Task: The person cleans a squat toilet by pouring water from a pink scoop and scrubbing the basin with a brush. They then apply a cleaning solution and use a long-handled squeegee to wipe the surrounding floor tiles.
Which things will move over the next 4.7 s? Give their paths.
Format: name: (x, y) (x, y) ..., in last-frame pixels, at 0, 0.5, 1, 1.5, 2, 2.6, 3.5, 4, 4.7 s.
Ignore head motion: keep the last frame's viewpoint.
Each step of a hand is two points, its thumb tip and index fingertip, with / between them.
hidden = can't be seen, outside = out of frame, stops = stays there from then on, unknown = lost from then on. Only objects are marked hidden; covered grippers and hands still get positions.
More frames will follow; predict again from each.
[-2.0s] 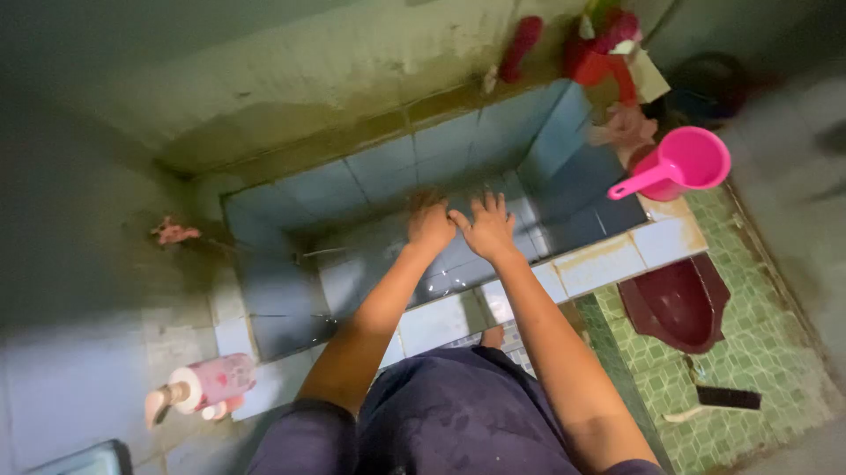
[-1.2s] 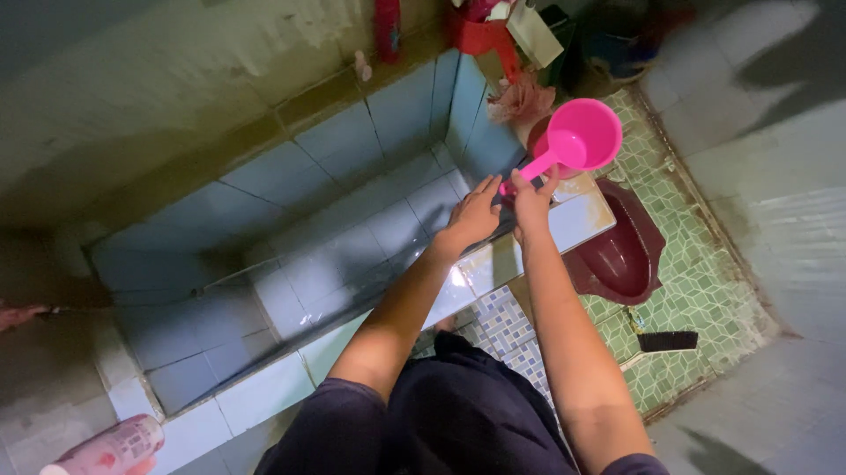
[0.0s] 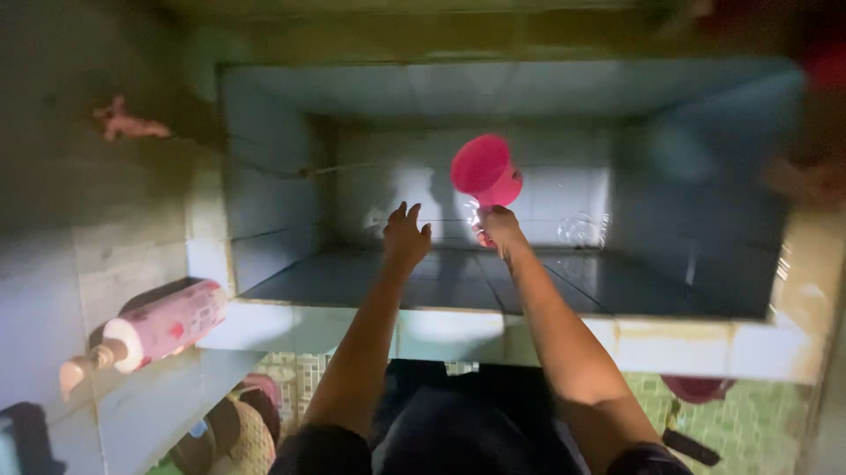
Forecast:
pink plastic water scoop: (485, 173) (435, 189) (432, 189) (441, 197) (484, 208) (583, 243) (466, 229) (626, 278) outside
thin water hose with yellow tip: (245, 161) (245, 161) (352, 184) (350, 185) (255, 211) (255, 211) (255, 211) (255, 211) hidden
left hand: (427, 227)/(416, 204) (406, 206)/(375, 187) (400, 195)/(401, 195) (402, 200)/(402, 195) (443, 233)/(434, 227) (418, 234)/(411, 222) (403, 214)/(400, 206) (531, 215)/(531, 204) (713, 329)/(714, 306)
right hand: (480, 210)/(478, 215) (449, 226)/(447, 231) (442, 232)/(455, 236) (449, 239)/(461, 241) (494, 242)/(496, 246) (563, 264)/(569, 263) (504, 273)/(496, 266) (627, 339)/(615, 325) (786, 462)/(786, 444)

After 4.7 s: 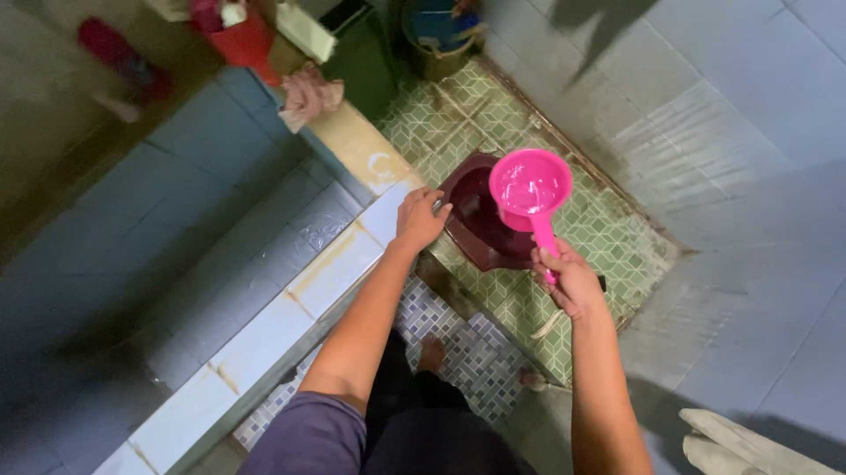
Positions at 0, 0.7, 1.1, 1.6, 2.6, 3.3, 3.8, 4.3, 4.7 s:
pink plastic water scoop: (531, 190) (508, 112) (479, 149) (512, 123) (615, 184) (682, 216) (618, 222) (578, 240) (577, 268)
cream-handled brush with dark bristles: (582, 298) (582, 298) (582, 298) (582, 298) (582, 298) (582, 298) (582, 298) (582, 298) (608, 313)
left hand: (448, 208)/(440, 194) (422, 142)/(414, 136) (392, 123)/(379, 124) (466, 144)/(459, 136) (553, 180)/(558, 178) (565, 206)/(568, 202) (600, 246)/(583, 246) (563, 273)/(551, 276) (553, 296)/(552, 287)
right hand: (542, 251)/(535, 240) (495, 142)/(493, 139) (486, 187)/(483, 178) (525, 125)/(519, 132) (637, 217)/(626, 216) (686, 263)/(681, 258) (619, 276)/(600, 265) (555, 301)/(546, 299) (546, 340)/(544, 343)

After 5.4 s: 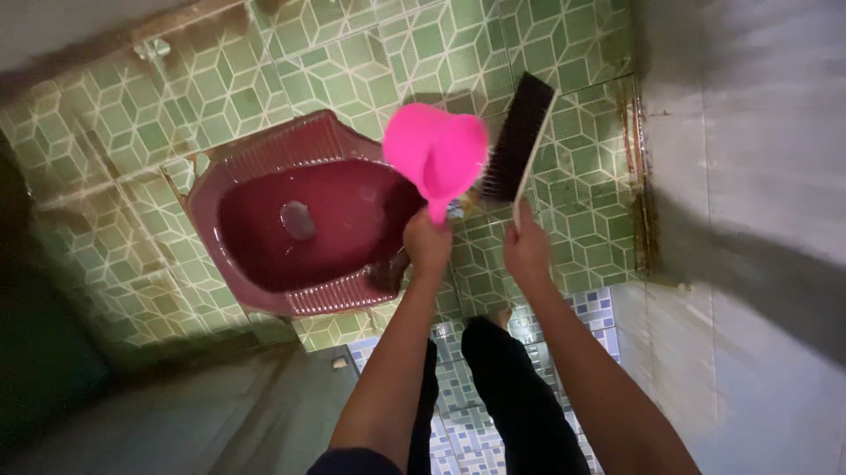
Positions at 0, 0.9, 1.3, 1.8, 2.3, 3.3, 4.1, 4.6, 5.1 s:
pink plastic water scoop: (436, 152) (422, 149) (430, 175) (435, 187) (441, 194) (342, 242) (306, 329) (312, 341) (307, 343)
cream-handled brush with dark bristles: (520, 150) (589, 155) (586, 209) (604, 258) (567, 187) (464, 208) (419, 339) (434, 299) (426, 299)
yellow cleaner sachet: (459, 208) (461, 199) (469, 225) (474, 236) (478, 247) (396, 281) (364, 352) (367, 367) (363, 371)
left hand: (445, 217)/(441, 212) (447, 213)/(435, 209) (455, 242)/(444, 234) (458, 253)/(448, 247) (460, 262)/(450, 258) (393, 294)/(384, 296) (366, 362)/(361, 364) (370, 376)/(363, 377) (367, 378)/(362, 379)
right hand: (511, 226)/(525, 196) (555, 205)/(577, 192) (527, 264)/(549, 245) (557, 304)/(582, 285) (548, 251)/(564, 222) (490, 257)/(483, 249) (451, 369)/(437, 350) (459, 350)/(448, 332) (456, 358)/(440, 329)

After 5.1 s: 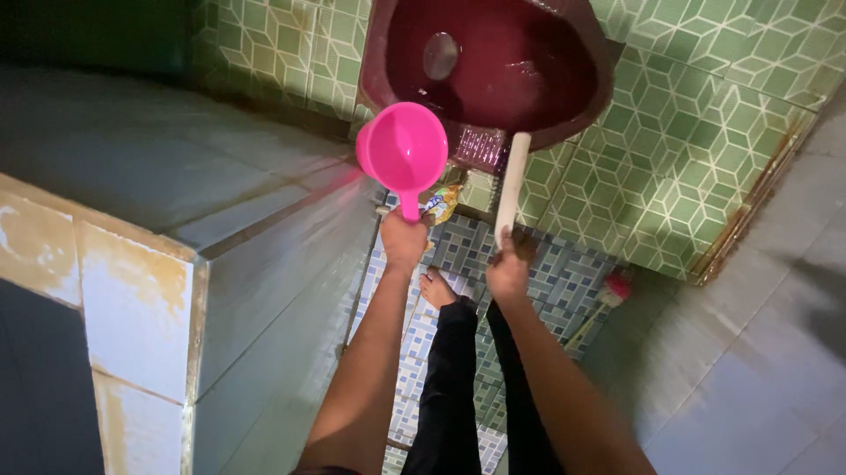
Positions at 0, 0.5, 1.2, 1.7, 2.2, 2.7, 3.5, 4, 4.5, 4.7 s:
pink plastic water scoop: (402, 150) (408, 146) (413, 119) (402, 69) (403, 74) (423, 117) (449, 210) (452, 252) (454, 260) (458, 263)
cream-handled brush with dark bristles: (510, 193) (483, 176) outside outside outside (319, 37) (441, 116) (450, 169) (533, 217) (628, 267)
yellow cleaner sachet: (440, 205) (446, 201) (452, 166) (444, 113) (445, 114) (455, 159) (485, 256) (487, 298) (483, 310) (481, 317)
left hand: (430, 215)/(421, 214) (433, 213)/(424, 209) (440, 179)/(432, 176) (433, 127)/(426, 127) (432, 131)/(425, 123) (446, 172)/(438, 159) (470, 266)/(459, 255) (474, 307)/(464, 299) (470, 320)/(464, 312) (467, 325)/(462, 317)
right hand: (496, 257)/(501, 226) (495, 237)/(497, 204) (658, 19)/(666, 12) outside outside (365, 22)/(360, 19) (491, 111)/(481, 105) (494, 207)/(488, 188) (534, 283)/(547, 252) (583, 300)/(605, 287)

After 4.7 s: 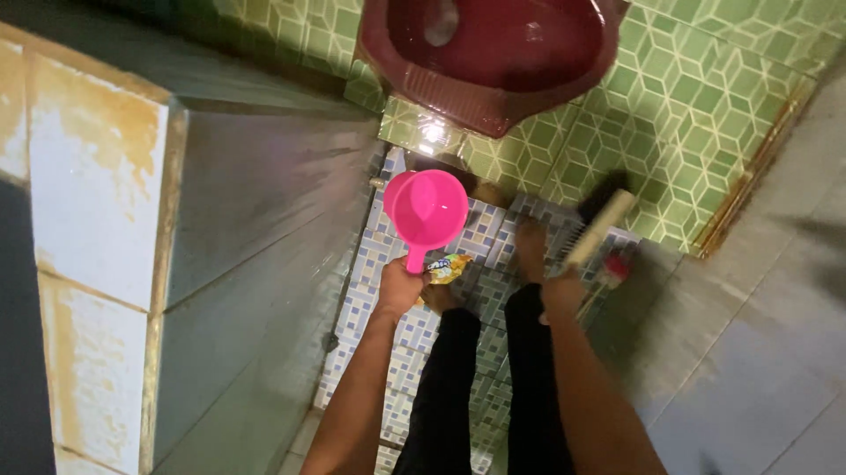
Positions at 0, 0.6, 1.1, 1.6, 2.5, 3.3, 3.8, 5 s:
pink plastic water scoop: (426, 211) (448, 218) (450, 226) (438, 234) (335, 289) (314, 263) outside outside
cream-handled brush with dark bristles: (595, 234) (536, 167) (635, 274) (620, 228) (115, 63) (108, 119) stops
yellow cleaner sachet: (444, 269) (455, 281) (457, 289) (451, 297) (388, 390) (431, 380) (705, 326) outside
left hand: (429, 276)/(425, 268) (437, 286)/(438, 275) (439, 293)/(435, 287) (431, 304)/(428, 296) (386, 392)/(375, 372) (409, 404)/(397, 387) (734, 275)/(685, 232) (662, 52)/(617, 99)
right hand: (548, 264)/(570, 253) (519, 241)/(533, 218) (570, 299)/(598, 295) (567, 286)/(583, 271) (38, 435)/outside (508, 334)/(505, 280) (706, 354)/(709, 262) outside

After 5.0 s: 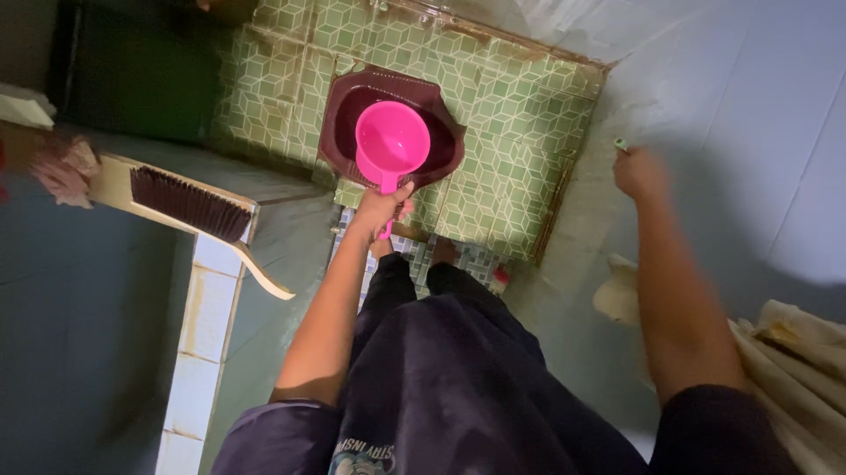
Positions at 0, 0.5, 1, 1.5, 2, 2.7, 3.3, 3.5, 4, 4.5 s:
pink plastic water scoop: (391, 144) (393, 145) (404, 147) (394, 147) (379, 158) (388, 155) (385, 151) (384, 154) stops
yellow cleaner sachet: (623, 146) (647, 104) (621, 115) (607, 121) (419, 36) (259, 28) (246, 31) (228, 30) (300, 94) (287, 65)
right hand: (619, 153)/(624, 160) (637, 125)/(659, 114) (627, 118)/(637, 123) (592, 129)/(608, 125) (426, 33)/(438, 28) (251, 11)/(273, 24) (236, 36)/(245, 38) (216, 6)/(230, 26) (301, 94)/(307, 80) (278, 66)/(291, 61)

